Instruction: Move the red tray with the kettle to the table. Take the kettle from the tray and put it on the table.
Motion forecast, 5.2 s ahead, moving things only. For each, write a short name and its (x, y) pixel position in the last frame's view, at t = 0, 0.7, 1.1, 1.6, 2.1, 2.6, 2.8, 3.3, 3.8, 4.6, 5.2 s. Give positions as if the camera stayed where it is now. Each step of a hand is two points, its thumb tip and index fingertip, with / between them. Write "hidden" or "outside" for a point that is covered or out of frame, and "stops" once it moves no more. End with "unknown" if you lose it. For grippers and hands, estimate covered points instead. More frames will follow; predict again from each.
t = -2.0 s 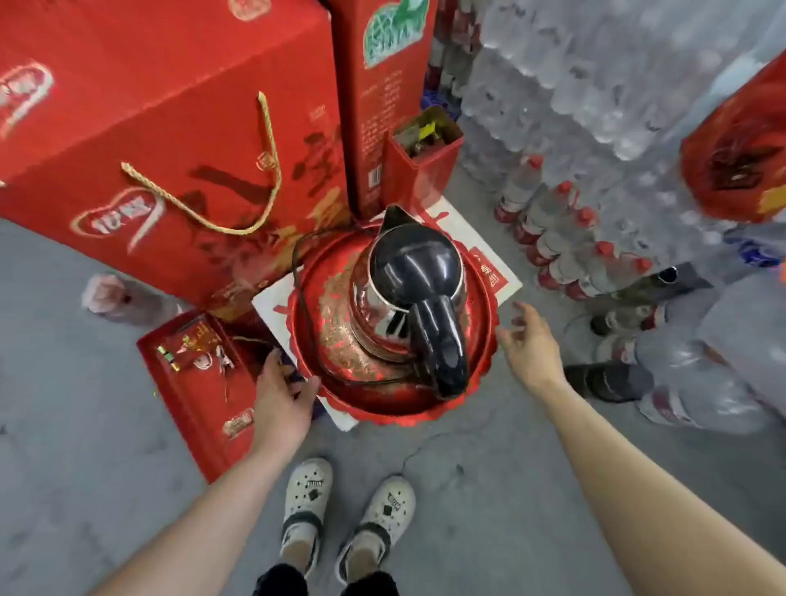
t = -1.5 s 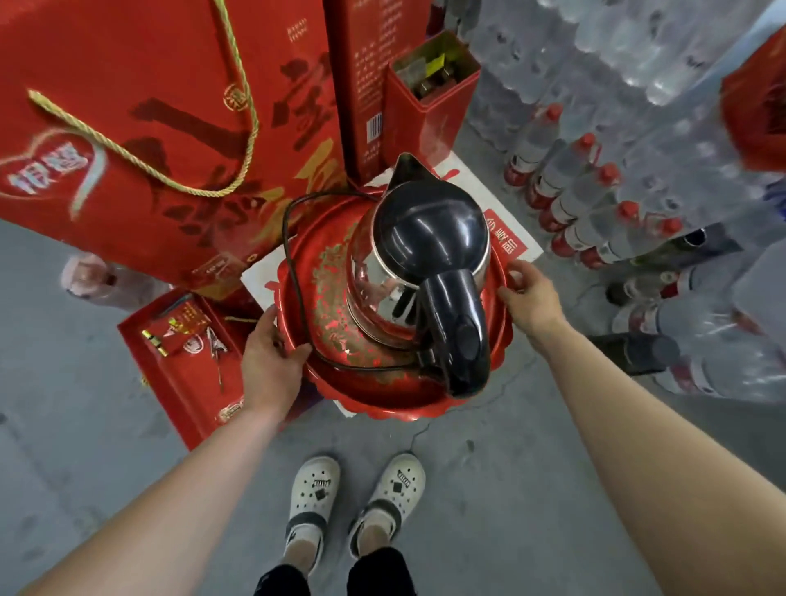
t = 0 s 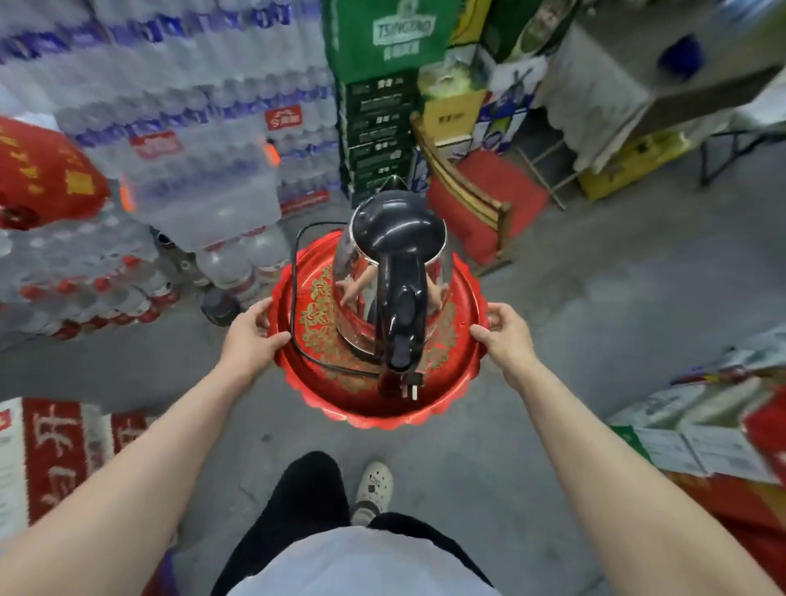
red round tray: (378, 327) (648, 177) (750, 143) outside outside (758, 9) (727, 8) (705, 14) (711, 7) stops
steel electric kettle with black handle: (393, 276) (681, 150) (773, 116) outside outside (748, 4) (715, 1) (690, 9) outside outside outside
left hand: (286, 340)/(270, 300) (583, 150)/(578, 123) (686, 124)/(678, 103) (752, 68)/(744, 51) (771, 44)/(755, 31) (725, 21)/(708, 11) (703, 23)/(688, 15) (688, 30)/(672, 24) outside outside outside
right hand: (474, 328)/(478, 310) (714, 222)/(725, 213) outside outside outside outside (753, 2)/outside (726, 6)/(721, 4) outside outside outside

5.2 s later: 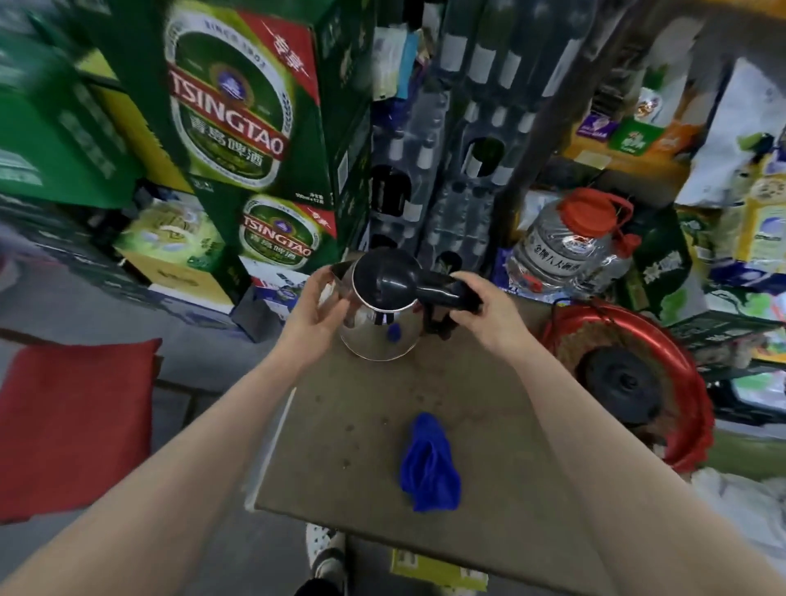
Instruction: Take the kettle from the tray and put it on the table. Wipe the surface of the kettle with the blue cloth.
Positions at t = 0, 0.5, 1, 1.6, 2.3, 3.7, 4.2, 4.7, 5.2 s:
steel electric kettle with black handle: (387, 304) (382, 294) (379, 293) (379, 293) (432, 264) (584, 100) (576, 103) (580, 161) (550, 118)
blue cloth: (430, 466) (430, 466) (426, 441) (342, 392) (379, 222) (470, 19) (477, 15) (487, 63) (464, 18)
left hand: (344, 303)/(336, 272) (341, 303)/(328, 262) (368, 428)/(365, 384) (353, 371)/(340, 363) (388, 243)/(372, 178) (618, 54)/outside (636, 38)/outside (605, 118)/outside (591, 31)/outside
right hand: (454, 319)/(449, 279) (448, 306)/(452, 257) (441, 441)/(430, 420) (445, 312)/(471, 275) (481, 192)/(490, 187) outside outside outside outside

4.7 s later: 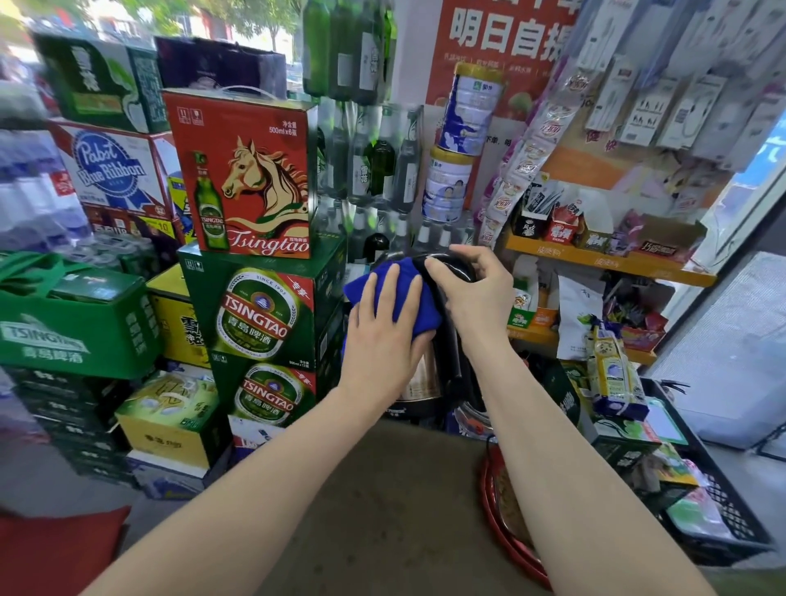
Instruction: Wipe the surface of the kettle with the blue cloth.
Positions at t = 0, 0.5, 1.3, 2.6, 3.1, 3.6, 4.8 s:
steel electric kettle with black handle: (424, 342) (408, 328) (404, 325) (419, 327) (426, 326) (422, 330) (414, 327)
blue cloth: (393, 301) (381, 287) (388, 328) (399, 327) (392, 326) (388, 322) (385, 352)
left hand: (426, 327)/(409, 280) (416, 302)/(396, 255) (422, 361)/(426, 310) (442, 351)/(435, 301) (404, 323)/(381, 293) (384, 284)/(372, 280) (372, 313)/(353, 307)
right hand: (430, 257)/(447, 249) (438, 257)/(453, 252) (441, 260)/(457, 258) (479, 275)/(487, 280) (493, 269)/(504, 276) (478, 261)/(490, 264) (438, 265)/(454, 257)

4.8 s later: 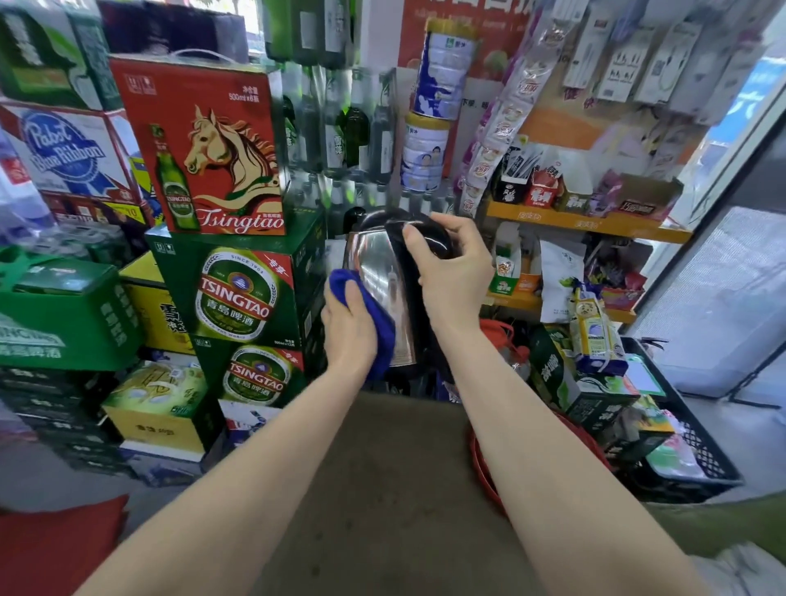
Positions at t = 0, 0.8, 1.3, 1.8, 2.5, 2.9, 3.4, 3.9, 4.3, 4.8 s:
steel electric kettle with black handle: (391, 292) (374, 370) (346, 404) (367, 423) (362, 433) (352, 447) (368, 428) (393, 344) (409, 335) (407, 324)
blue cloth: (366, 322) (329, 390) (318, 420) (345, 415) (470, 436) (440, 440) (431, 396) (424, 321) (433, 305) (435, 301)
left hand: (350, 284)/(331, 279) (306, 348)/(341, 363) (316, 395)/(310, 386) (356, 423)/(335, 382) (414, 436)/(399, 432) (345, 473)/(343, 426) (339, 402)/(335, 372) (372, 303)/(369, 278) (378, 285)/(376, 262) (374, 282)/(372, 257)
right hand: (412, 229)/(429, 219) (386, 355)/(393, 316) (369, 435)/(379, 403) (399, 437)/(401, 412) (479, 417)/(488, 426) (443, 423)/(454, 430) (419, 393)/(425, 393) (393, 342)/(397, 304) (395, 324)/(392, 288) (422, 314)/(431, 275)

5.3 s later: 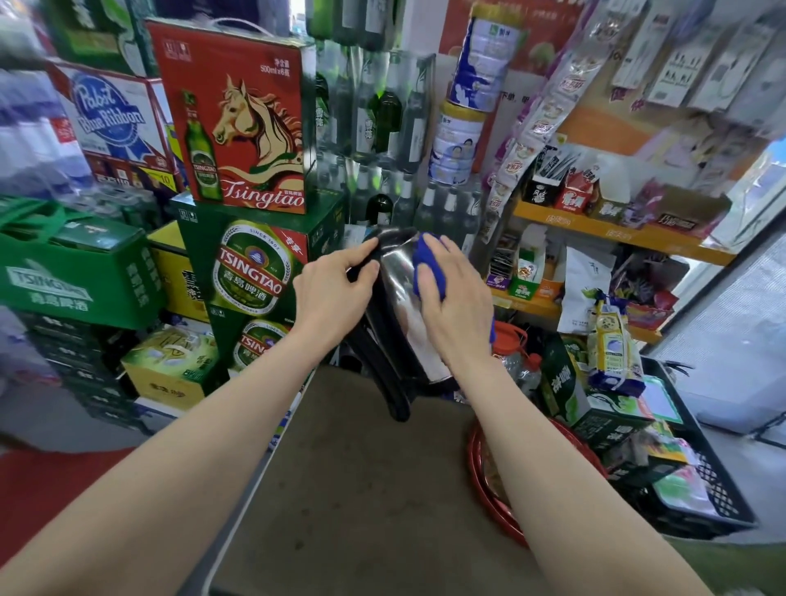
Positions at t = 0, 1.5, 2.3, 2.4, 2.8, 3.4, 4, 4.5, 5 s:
steel electric kettle with black handle: (405, 315) (402, 330) (380, 372) (385, 367) (402, 336) (415, 338) (411, 308) (402, 322) (367, 407)
blue cloth: (437, 273) (429, 318) (412, 341) (421, 342) (428, 288) (470, 315) (433, 305) (423, 301) (388, 381)
left hand: (372, 258)/(375, 237) (369, 274)/(372, 256) (394, 314)/(395, 298) (388, 299)/(390, 286) (379, 266)/(380, 254) (397, 276)/(402, 256) (384, 241)/(381, 233) (371, 259)/(368, 252) (344, 348)/(345, 340)
right hand: (426, 264)/(430, 234) (395, 313)/(400, 282) (411, 319)/(415, 296) (392, 348)/(406, 317) (413, 292)/(423, 264) (489, 268)/(466, 267) (399, 317)/(404, 286) (383, 313)/(388, 283) (362, 397)/(369, 368)

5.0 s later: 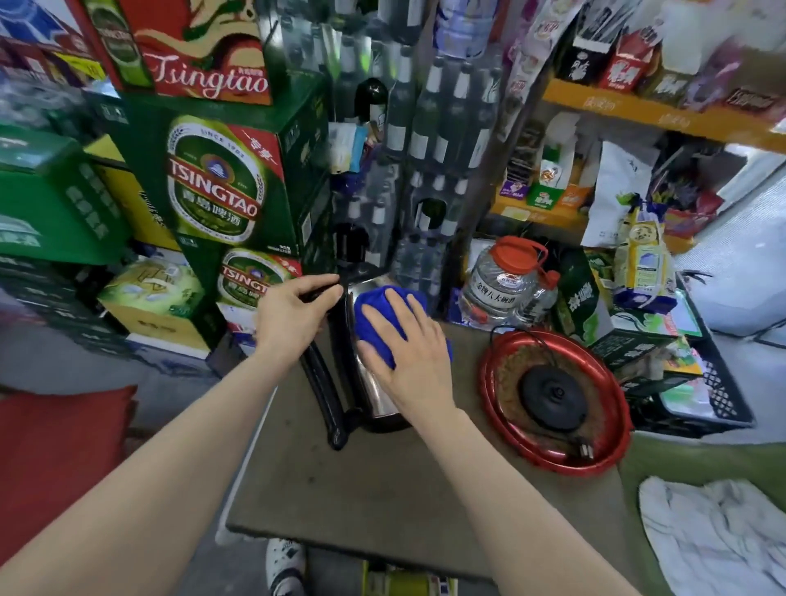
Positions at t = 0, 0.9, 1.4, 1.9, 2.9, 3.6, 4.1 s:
steel electric kettle with black handle: (372, 354) (366, 361) (386, 315) (382, 265) (397, 253) (379, 244) (374, 256)
blue cloth: (395, 322) (398, 359) (420, 298) (402, 261) (427, 221) (471, 273) (404, 251)
left hand: (340, 285)/(339, 275) (350, 336)/(331, 313) (364, 276)/(348, 240) (324, 210)/(308, 187) (323, 190)/(304, 157) (279, 210)/(267, 197) (306, 201)/(290, 181)
right hand: (365, 343)/(372, 307) (375, 362)/(390, 340) (391, 308)/(399, 280) (357, 288)/(361, 256) (417, 182)/(422, 159) (469, 214)/(446, 235) (353, 277)/(353, 234)

